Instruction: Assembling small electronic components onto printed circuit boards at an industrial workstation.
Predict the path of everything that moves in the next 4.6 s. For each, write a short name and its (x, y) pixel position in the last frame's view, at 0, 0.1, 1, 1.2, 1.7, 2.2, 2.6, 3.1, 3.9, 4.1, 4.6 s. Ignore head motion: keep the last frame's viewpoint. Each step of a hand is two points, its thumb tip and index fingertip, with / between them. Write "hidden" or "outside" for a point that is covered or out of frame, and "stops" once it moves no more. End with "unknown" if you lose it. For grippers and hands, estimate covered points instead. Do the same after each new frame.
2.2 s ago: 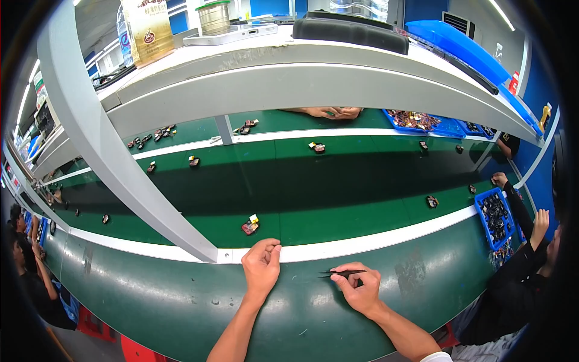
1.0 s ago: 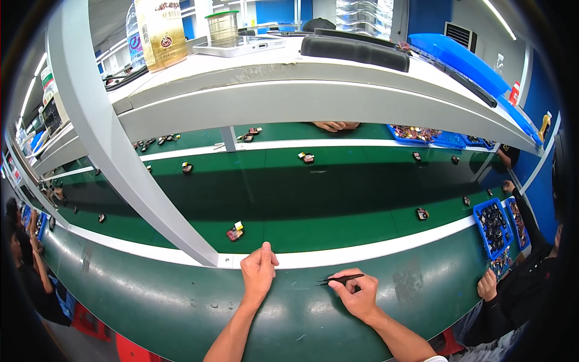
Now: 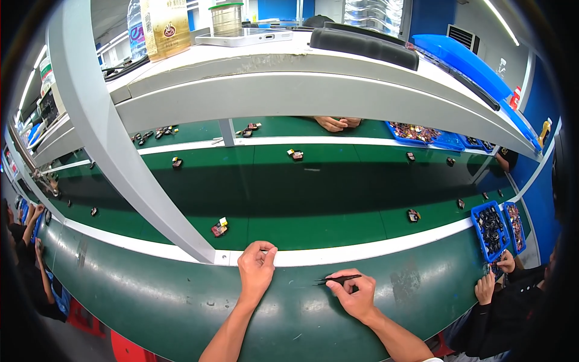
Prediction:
black tweezers: (341, 279) (341, 279) (342, 279) (342, 279) (345, 268) (343, 269) (352, 267) (341, 271) (339, 278) stops
small circuit module with battery: (413, 215) (413, 215) (413, 215) (413, 215) (413, 215) (413, 215) (439, 209) (379, 235) (315, 286) stops
left hand: (270, 247)/(272, 252) (269, 245)/(273, 254) (270, 251)/(272, 248) (271, 248)/(272, 248) (271, 242)/(271, 238) (379, 204)/(377, 206) (388, 218)/(384, 216) (329, 233)/(326, 233) (307, 279)/(307, 274) (308, 281)/(309, 275) (309, 284)/(310, 276)
right hand: (329, 282)/(333, 278) (329, 282)/(334, 278) (330, 281)/(335, 278) (330, 281)/(335, 277) (334, 271)/(338, 267) (329, 273)/(334, 268) (331, 273)/(336, 268) (331, 274)/(335, 269) (329, 283)/(333, 278) stops

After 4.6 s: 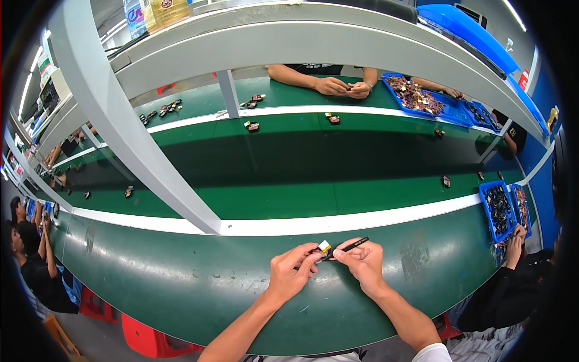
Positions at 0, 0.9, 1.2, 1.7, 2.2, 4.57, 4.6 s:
small circuit module with battery: (323, 252) (322, 252) (321, 251) (321, 252) (320, 252) (283, 181) (267, 185)
left hand: (316, 254)/(317, 246) (314, 251)/(318, 246) (312, 251)/(317, 247) (312, 252)/(317, 245) (310, 250)/(316, 246) (277, 177)/(269, 177) (278, 174)/(270, 173)

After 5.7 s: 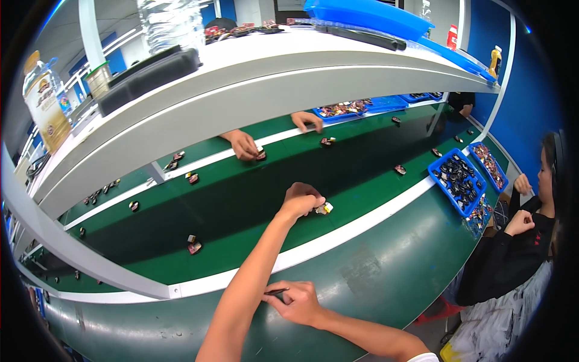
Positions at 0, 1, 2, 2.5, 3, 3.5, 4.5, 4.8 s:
small circuit module with battery: (322, 208) (220, 312) (230, 309) stops
left hand: (320, 200)/(317, 200) (243, 295)/(241, 293) (253, 298)/(249, 295) stops
right hand: (266, 296)/(269, 289) (267, 300)/(268, 293) (270, 297)/(273, 291) (272, 297)/(272, 291) (272, 295)/(272, 292) (271, 303)/(273, 301) (270, 304)/(273, 299) (267, 305)/(270, 303)

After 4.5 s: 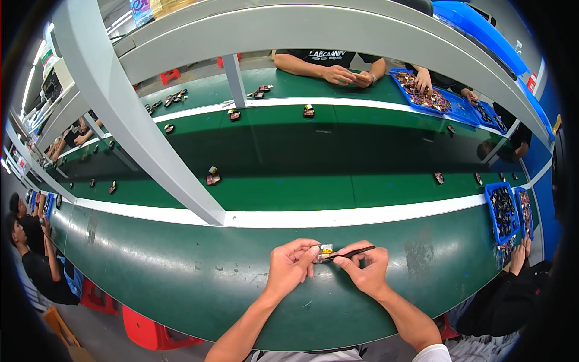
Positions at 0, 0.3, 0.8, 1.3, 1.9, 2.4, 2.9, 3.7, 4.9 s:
black tweezers: (349, 254) (348, 257) (348, 259) (346, 261) (344, 263) (344, 263) (360, 236) (344, 245) (359, 240)
small circuit module with battery: (324, 253) (324, 252) (325, 252) (324, 255) (324, 256) (325, 255) (304, 190) (262, 180) (262, 180)
small circuit module with battery: (439, 178) (439, 178) (439, 178) (439, 178) (439, 178) (439, 178) (439, 178) (439, 178) (365, 253)
left hand: (316, 248)/(320, 245) (317, 249)/(321, 245) (318, 247)/(320, 245) (317, 249)/(320, 249) (317, 249)/(316, 249) (317, 250)/(317, 250) (296, 182)/(296, 184) (386, 162)/(389, 162) (315, 241)/(315, 240)

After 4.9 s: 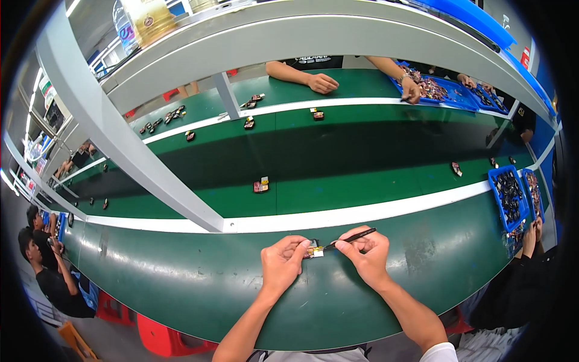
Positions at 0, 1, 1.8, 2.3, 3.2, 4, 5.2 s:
black tweezers: (349, 239) (346, 244) (349, 245) (348, 251) (348, 252) (346, 252) (341, 268)
left hand: (306, 242)/(307, 242) (316, 247)/(317, 242) (317, 246)/(321, 245) (315, 245)/(321, 243) (316, 245)/(321, 242) stops
right hand: (338, 243)/(343, 238) (336, 249)/(339, 245) (339, 250)/(342, 247) (335, 253)/(338, 253) (334, 255)/(337, 253) (334, 255)/(338, 253) (329, 264)/(327, 265)

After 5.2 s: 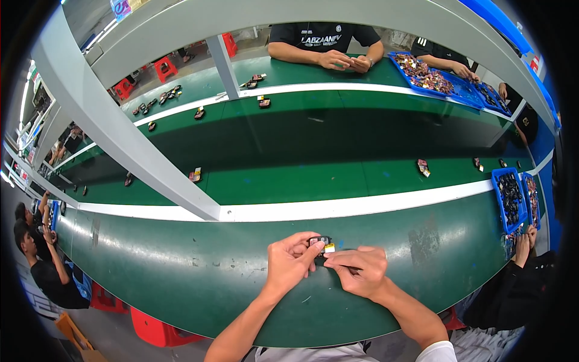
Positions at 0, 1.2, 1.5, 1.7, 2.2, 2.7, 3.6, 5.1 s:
black tweezers: (347, 266) (342, 234) (340, 235) (337, 239) (343, 241) (340, 237) (343, 245) (347, 239)
small circuit module with battery: (321, 247) (286, 175) stops
small circuit module with battery: (423, 167) (423, 167) (423, 167) (423, 167) (416, 169) (421, 193) (298, 245) (302, 243)
left hand: (321, 243)/(321, 237) (275, 186)/(262, 173) (331, 171)/(331, 171) (376, 161)/(374, 159) (390, 165)/(387, 161) (362, 180)/(359, 177) (308, 236)/(306, 237) (311, 239)/(310, 235)
right hand: (333, 261)/(332, 263) (333, 234)/(339, 230) (332, 235)/(338, 233) (329, 238)/(335, 235) (334, 239)/(338, 236) (331, 237)/(338, 234) (333, 248)/(339, 243) (338, 243)/(341, 238)

